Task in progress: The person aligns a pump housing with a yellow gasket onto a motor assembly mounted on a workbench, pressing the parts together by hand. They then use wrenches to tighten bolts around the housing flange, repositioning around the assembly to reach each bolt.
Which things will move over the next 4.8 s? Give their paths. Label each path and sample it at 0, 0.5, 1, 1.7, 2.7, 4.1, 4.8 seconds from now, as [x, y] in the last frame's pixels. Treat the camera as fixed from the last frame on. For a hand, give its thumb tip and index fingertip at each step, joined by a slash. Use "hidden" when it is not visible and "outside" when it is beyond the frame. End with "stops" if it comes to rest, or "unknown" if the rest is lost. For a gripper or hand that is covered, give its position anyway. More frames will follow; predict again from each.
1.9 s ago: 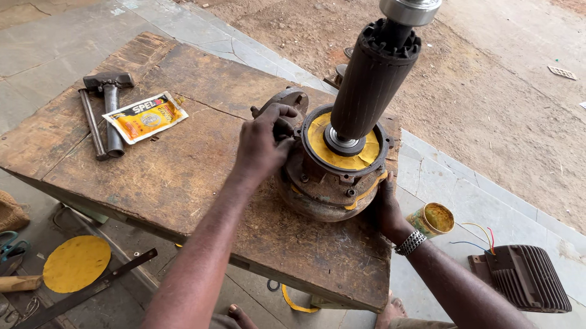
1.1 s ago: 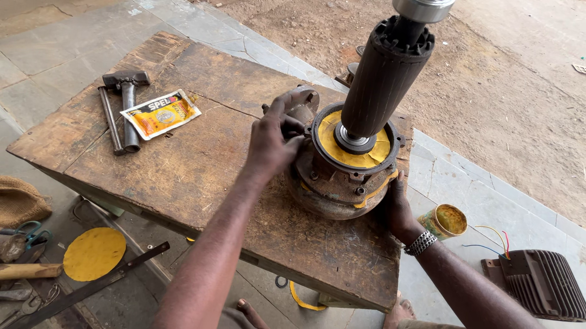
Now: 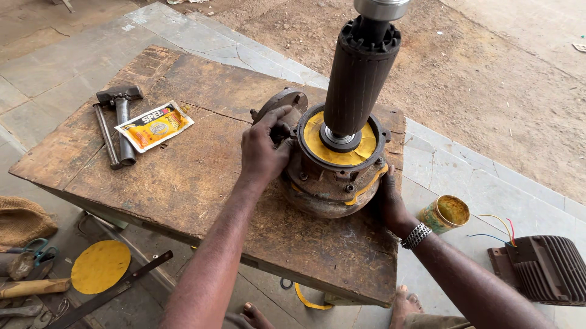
left hand: [295, 138]/[288, 102] [291, 138]/[282, 91] [287, 141]/[277, 94] [294, 136]/[290, 101] [289, 141]/[288, 107] [298, 182]/[291, 172] [289, 182]/[275, 178]
right hand: [390, 168]/[363, 161] [388, 167]/[362, 160] [389, 166]/[362, 161] [388, 166]/[361, 162] [382, 167]/[365, 154] [369, 162]/[382, 165] [364, 159]/[377, 161]

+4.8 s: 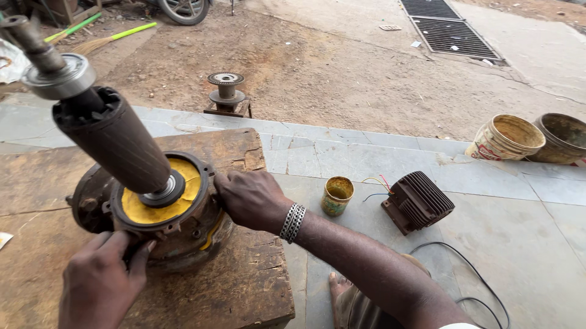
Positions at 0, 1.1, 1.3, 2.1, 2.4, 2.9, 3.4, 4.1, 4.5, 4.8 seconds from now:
left hand: [150, 252]/[131, 255] [155, 238]/[145, 232] [151, 240]/[144, 237] [202, 230]/[190, 238] [198, 235]/[190, 228] [206, 228]/[187, 234] [202, 227]/[196, 225] [206, 232]/[196, 231] [192, 235]/[194, 225] [170, 242]/[171, 237]
right hand: [215, 192]/[230, 189] [224, 192]/[241, 186] [224, 192]/[241, 185] [216, 197]/[233, 192] [214, 196]/[231, 189] [219, 195]/[236, 191] [220, 193]/[229, 187] [223, 192]/[235, 187] [220, 192]/[236, 189] [204, 247]/[217, 224]

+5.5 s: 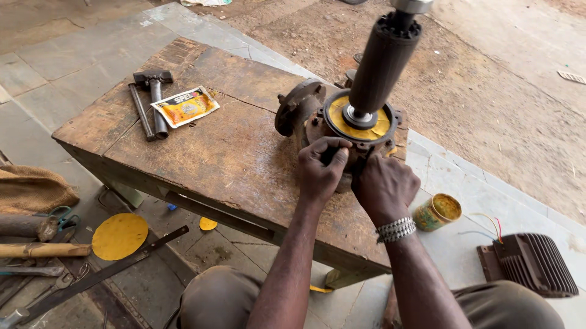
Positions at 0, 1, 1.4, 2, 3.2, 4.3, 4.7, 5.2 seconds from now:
pump housing with rotor shaft: [359, 115] [357, 114] [329, 111] [328, 113] [331, 111] [331, 111] [331, 111] hidden
left hand: [345, 148]/[349, 145] [353, 127]/[309, 111] [302, 98]/[320, 89] [297, 91]/[312, 91] [275, 113]/[274, 108] [320, 159]/[307, 156] [325, 158]/[311, 154] [326, 148]/[316, 148]
right hand: [363, 169]/[375, 181] [381, 88]/[365, 89] [355, 163]/[370, 146] [360, 127]/[364, 124] [365, 133]/[379, 126] [363, 147]/[364, 125] [367, 143]/[372, 126] [274, 169]/[281, 154]

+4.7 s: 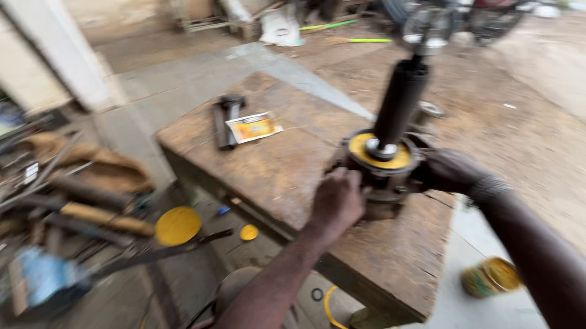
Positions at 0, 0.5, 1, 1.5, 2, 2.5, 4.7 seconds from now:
left hand: [369, 190]/[356, 185] [372, 183]/[362, 182] [357, 188]/[349, 183] [356, 189]/[349, 179] [58, 296]/[53, 289] outside outside
right hand: [414, 185]/[422, 169] [319, 195]/[327, 181] [319, 192]/[327, 180] [314, 187]/[320, 175] [185, 301]/[174, 285] outside outside

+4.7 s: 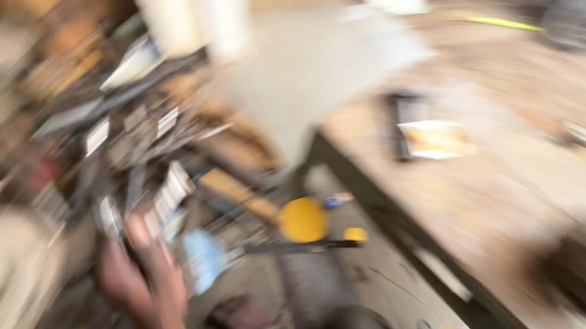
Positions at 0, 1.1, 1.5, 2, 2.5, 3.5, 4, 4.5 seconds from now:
ring-ended combination wrench: hidden [498, 258] [509, 253] [529, 259] stops
left hand: [143, 234]/[157, 226] [509, 216]/[500, 219] [511, 226]/[486, 213] outside outside outside outside outside
right hand: outside/[218, 317] outside outside outside outside outside outside outside

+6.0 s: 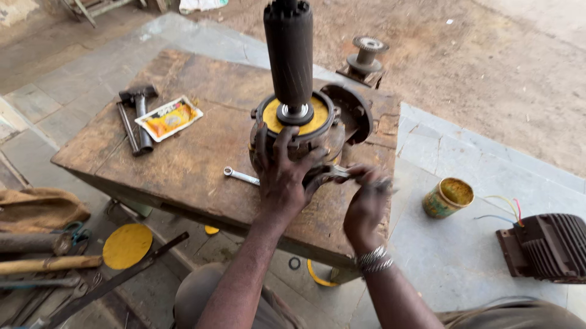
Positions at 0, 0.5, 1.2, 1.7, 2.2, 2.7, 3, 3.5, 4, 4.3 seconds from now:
double open-ended wrench: [359, 178] [364, 189] [358, 153] [348, 172] [348, 188] [365, 174] [349, 179] [359, 185] [367, 164] [350, 176]
right hand: [378, 169]/[358, 170] [385, 184]/[363, 178] [372, 146]/[352, 152] [359, 169]/[345, 167] [356, 179]/[344, 176] [376, 166]/[355, 166] [356, 168]/[344, 168] [367, 175]/[353, 171] [382, 156]/[358, 159] [365, 170]/[349, 163]

